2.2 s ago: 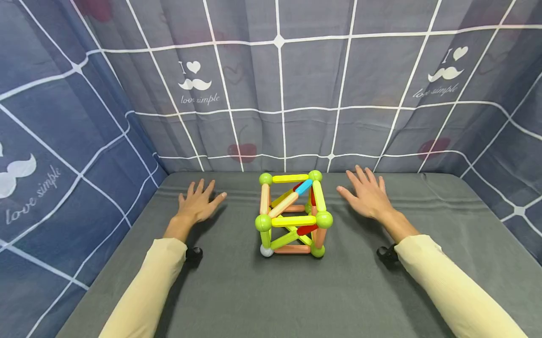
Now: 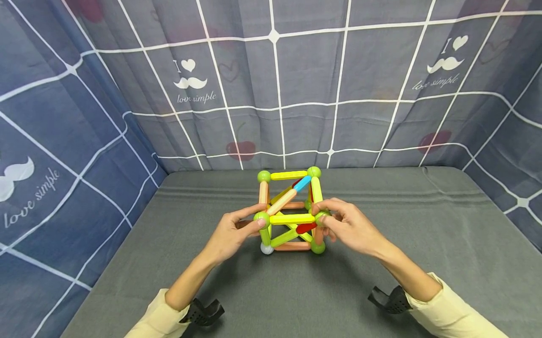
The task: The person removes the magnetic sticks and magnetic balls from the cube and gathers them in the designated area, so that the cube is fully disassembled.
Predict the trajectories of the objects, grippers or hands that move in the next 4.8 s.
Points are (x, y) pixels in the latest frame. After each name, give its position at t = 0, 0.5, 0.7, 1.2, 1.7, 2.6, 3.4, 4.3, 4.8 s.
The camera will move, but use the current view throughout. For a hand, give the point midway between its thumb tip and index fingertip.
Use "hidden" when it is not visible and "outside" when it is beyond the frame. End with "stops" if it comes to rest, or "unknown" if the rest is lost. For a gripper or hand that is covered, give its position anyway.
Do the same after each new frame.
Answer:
green magnetic ball: (323, 217) (323, 218) (323, 222) (324, 223) (355, 220) (370, 221) (366, 234) (358, 195) (358, 196)
short red magnetic stick: (306, 227) (310, 228) (311, 235) (310, 234) (336, 228) (360, 220) (362, 225) (363, 229) (363, 229)
right hand: (314, 220) (317, 217) (318, 221) (321, 219) (350, 216) (364, 220) (360, 239) (357, 194) (355, 188)

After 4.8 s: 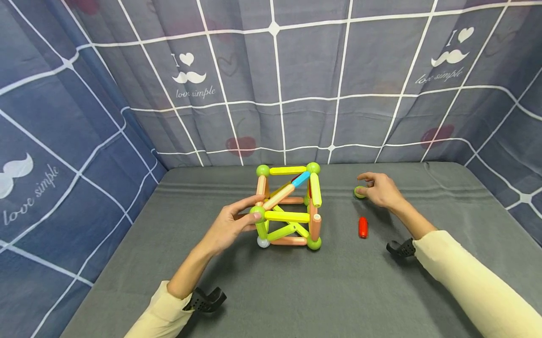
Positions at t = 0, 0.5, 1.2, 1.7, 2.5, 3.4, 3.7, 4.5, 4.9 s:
long light green magnetic stick: (315, 190) (316, 190) (335, 195) (370, 252) (379, 281) stops
long peach magnetic stick: (316, 227) (316, 227) (316, 227) (316, 227) (316, 227) (316, 227) (316, 227) (324, 227) (335, 242)
right hand: (356, 185) (313, 181) (328, 188) (359, 239) (366, 269) (318, 234) (310, 235) (317, 236) (326, 234)

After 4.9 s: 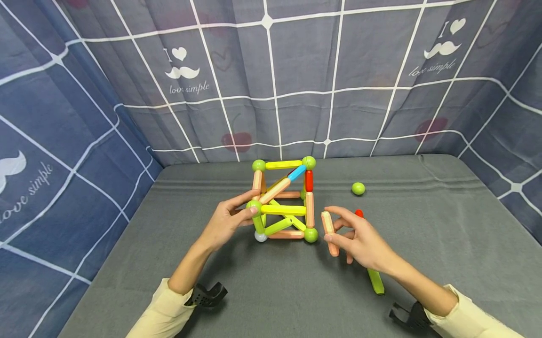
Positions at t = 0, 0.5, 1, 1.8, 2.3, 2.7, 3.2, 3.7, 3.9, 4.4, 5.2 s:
long peach magnetic stick: (330, 234) (360, 245) (390, 267) (383, 270) stops
long yellow magnetic stick: (284, 209) (284, 209) (284, 209) (284, 209) (284, 209) (283, 209) (284, 211) (307, 210) (318, 212) (345, 229) (383, 255)
right hand: (322, 227) (352, 235) (381, 255) (378, 259) (340, 231) (293, 211) (290, 215) (314, 211) (325, 211) (352, 218) (377, 240)

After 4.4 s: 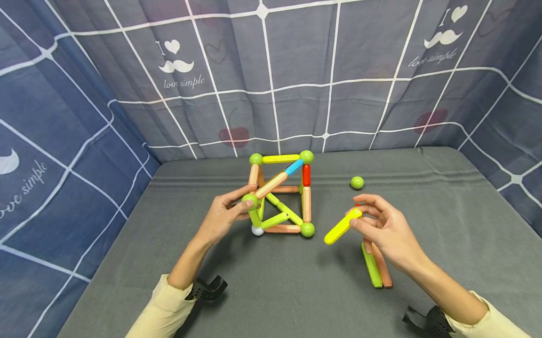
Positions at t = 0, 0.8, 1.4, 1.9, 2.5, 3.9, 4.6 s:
long yellow magnetic stick: (343, 226) (382, 252) (395, 262) (393, 264) (388, 270) stops
long light green magnetic stick: (274, 221) (274, 221) (274, 221) (274, 221) (274, 221) (280, 221) (300, 225)
right hand: (351, 214) (376, 235) (384, 245) (384, 246) (361, 233) (285, 222) (301, 217)

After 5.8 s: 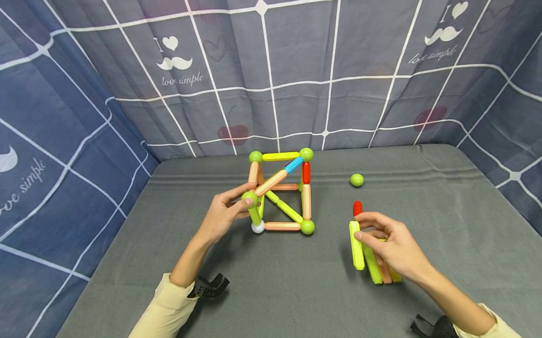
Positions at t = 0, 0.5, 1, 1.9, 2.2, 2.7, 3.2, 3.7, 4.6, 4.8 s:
long light green magnetic stick: (357, 245) (387, 250) (400, 258) stops
short blue magnetic stick: (294, 164) (294, 164) (294, 164) (294, 164) (294, 164) (294, 164) (292, 164) (296, 170) (322, 182) (330, 185)
right hand: (355, 229) (382, 233) (392, 242) (389, 233) (361, 216) (299, 173) (282, 165) (286, 172) (318, 183) (326, 187)

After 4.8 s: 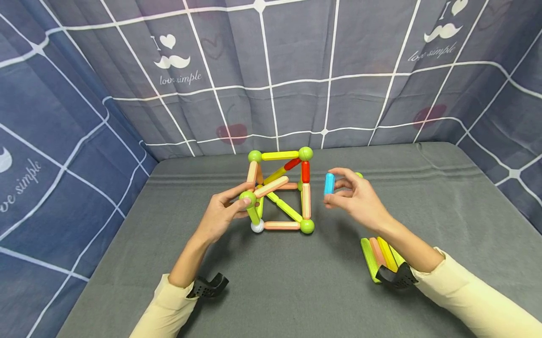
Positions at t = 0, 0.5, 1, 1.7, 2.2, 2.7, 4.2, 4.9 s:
short blue magnetic stick: (329, 184) (361, 196) (366, 208) stops
long peach magnetic stick: (271, 187) (271, 187) (271, 187) (271, 187) (271, 187) (270, 187) (273, 207) (294, 215)
right hand: (326, 186) (358, 197) (366, 207) (364, 206) (329, 194) (275, 187) (279, 214) (297, 222)

